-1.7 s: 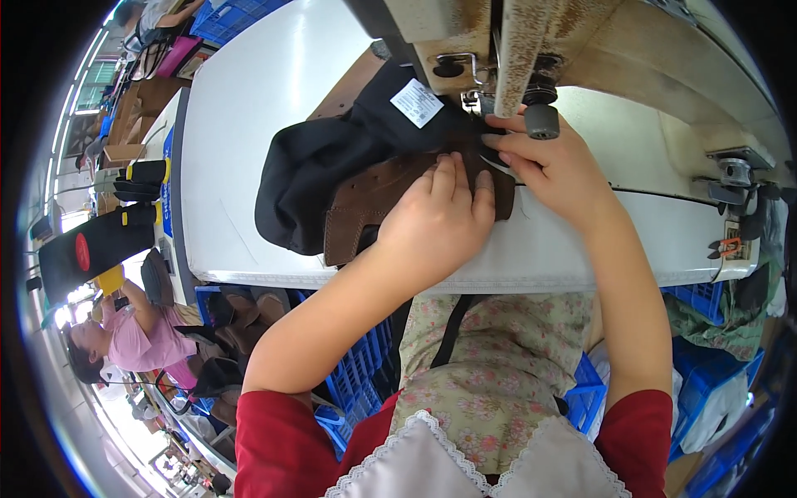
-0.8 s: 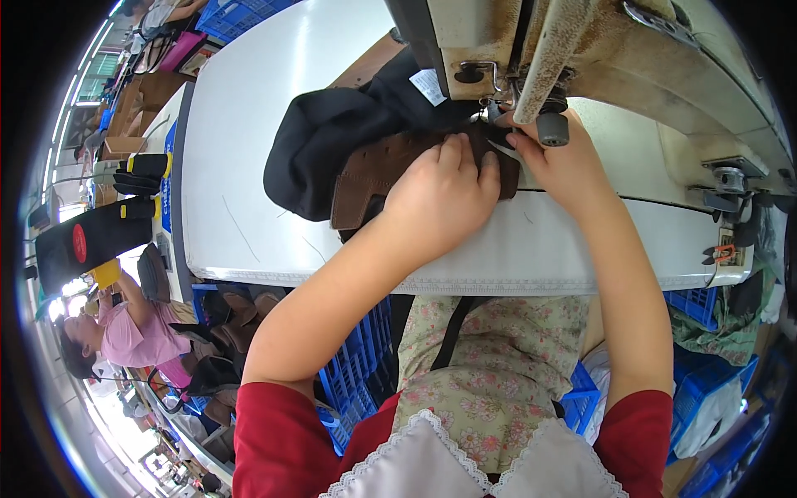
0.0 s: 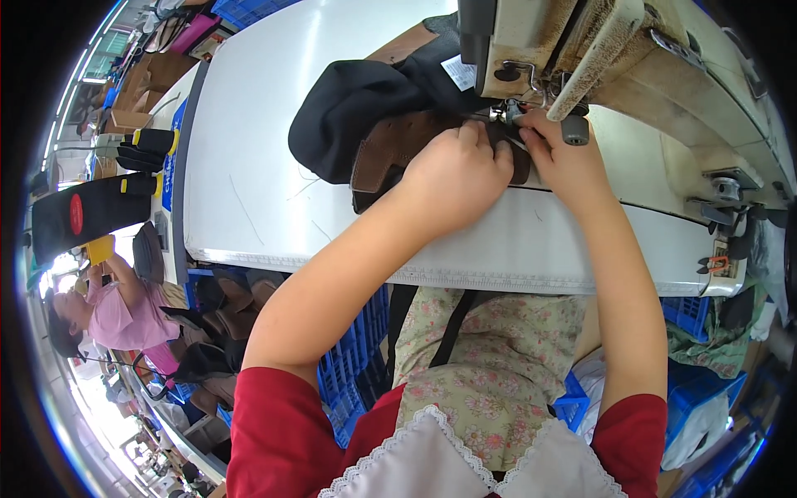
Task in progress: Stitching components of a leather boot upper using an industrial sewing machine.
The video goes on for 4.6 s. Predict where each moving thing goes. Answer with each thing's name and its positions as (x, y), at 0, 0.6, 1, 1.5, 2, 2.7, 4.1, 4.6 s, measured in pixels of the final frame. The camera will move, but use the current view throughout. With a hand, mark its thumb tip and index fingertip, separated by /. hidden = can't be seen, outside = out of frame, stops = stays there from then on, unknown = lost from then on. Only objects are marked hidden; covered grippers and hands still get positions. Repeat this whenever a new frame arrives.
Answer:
brown leather boot upper with black lining: (392, 118) (393, 105) (395, 97) (396, 81) (397, 76) (404, 58) (417, 34) (412, 30)
left hand: (481, 177)/(494, 145) (477, 160)/(480, 145) (465, 166)/(482, 149) (454, 153)/(473, 140) (455, 154)/(470, 139) (453, 131)/(473, 126) (444, 110)/(475, 108) (436, 105)/(469, 101)
right hand: (527, 136)/(525, 117) (537, 133)/(522, 117) (550, 141)/(516, 120) (550, 137)/(517, 114) (553, 137)/(521, 125) (553, 142)/(516, 120) (547, 150)/(524, 125) (525, 143)/(540, 151)

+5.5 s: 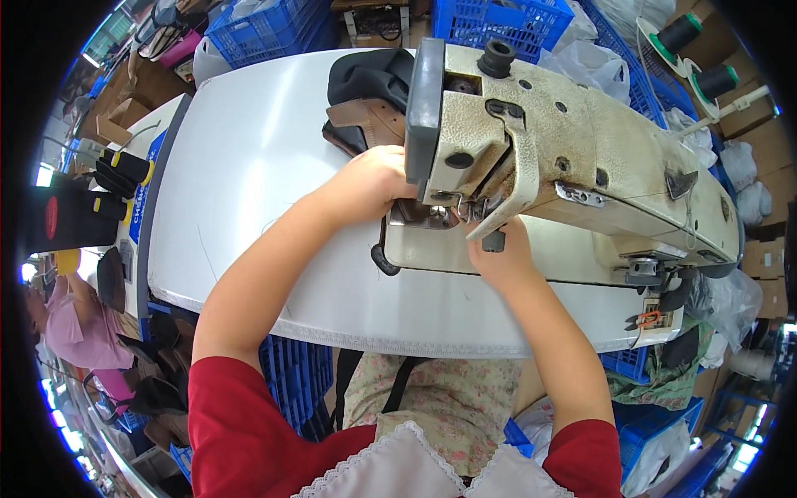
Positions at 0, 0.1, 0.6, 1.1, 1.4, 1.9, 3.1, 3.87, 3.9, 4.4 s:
brown leather boot upper with black lining: (374, 115) (374, 112) (365, 112) (339, 105) (333, 79) (328, 79) (316, 150) (341, 146) (343, 144) (363, 140)
orange-handled thread snips: (645, 319) (645, 319) (645, 319) (645, 319) (645, 319) (645, 319) (640, 327) (484, 339) (469, 330) (457, 266)
dark sewing machine handwheel: (739, 237) (739, 237) (739, 237) (739, 237) (723, 231) (726, 242) (736, 263) stops
left hand: (395, 195)/(424, 194) (394, 195)/(423, 193) (390, 194)/(422, 192) (376, 189)/(418, 186) (380, 183)/(413, 178) (376, 186)/(400, 174) (390, 215)/(406, 195) (411, 212)/(417, 192) (413, 212)/(420, 191) (426, 212)/(431, 189)
right hand: (467, 230)/(469, 229) (471, 227)/(465, 218) (472, 232)/(475, 229) (720, 286)/(729, 274) (738, 228)/(738, 223) (723, 258)/(725, 252) (640, 331)/(639, 313) (450, 340)/(445, 297) (432, 329)/(444, 282) (426, 225)/(495, 169)

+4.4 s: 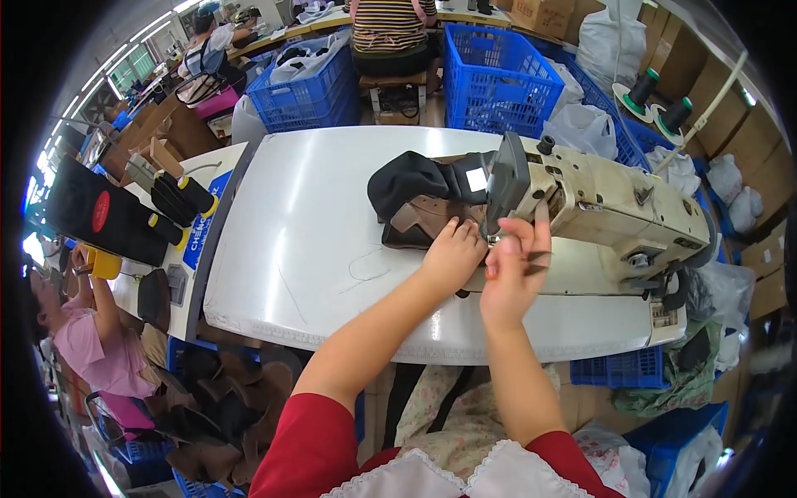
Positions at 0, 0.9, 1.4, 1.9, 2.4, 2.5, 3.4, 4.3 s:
brown leather boot upper with black lining: (426, 199) (381, 206) (379, 201) (337, 240) (350, 267) (354, 273) hidden (366, 287)
orange-handled thread snips: (529, 261) (459, 261) (460, 256) (496, 298) (495, 290) (490, 285) (489, 284) (484, 280)
left hand: (476, 255)/(479, 238) (407, 257)/(423, 236) (390, 253)/(412, 228) (254, 302)/(240, 251) (254, 342)/(239, 293) (258, 351)/(246, 304) unknown
right hand: (506, 241)/(538, 208) (473, 271)/(469, 244) (469, 274)/(468, 247) (483, 312)/(483, 283) (507, 308)/(504, 268) (510, 305)/(501, 265) (514, 305)/(500, 264) (511, 310)/(491, 274)

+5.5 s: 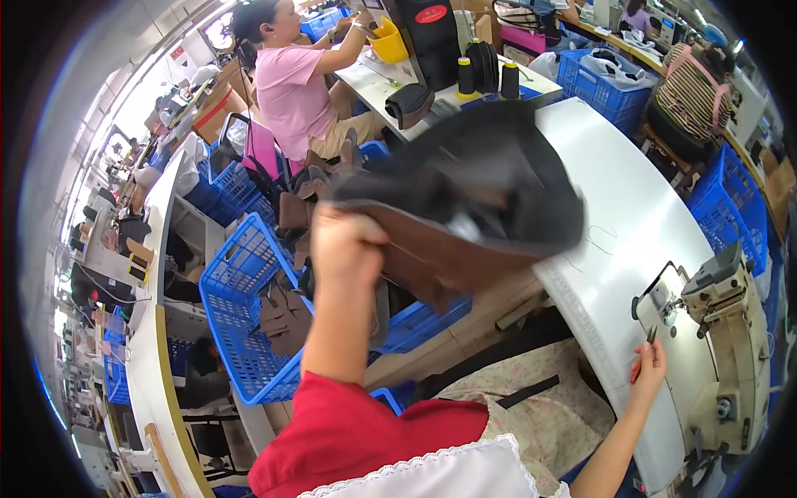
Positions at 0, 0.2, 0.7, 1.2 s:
brown leather boot upper with black lining: (461, 205) (383, 107) (362, 166) hidden
left hand: (378, 238)/(378, 183) (359, 165)/(377, 135) (388, 210)/(385, 211) (419, 196)/(429, 183)
right hand: (645, 343)/(648, 337) (646, 344)/(648, 337) (637, 350)/(642, 341) (623, 357)/(640, 341)

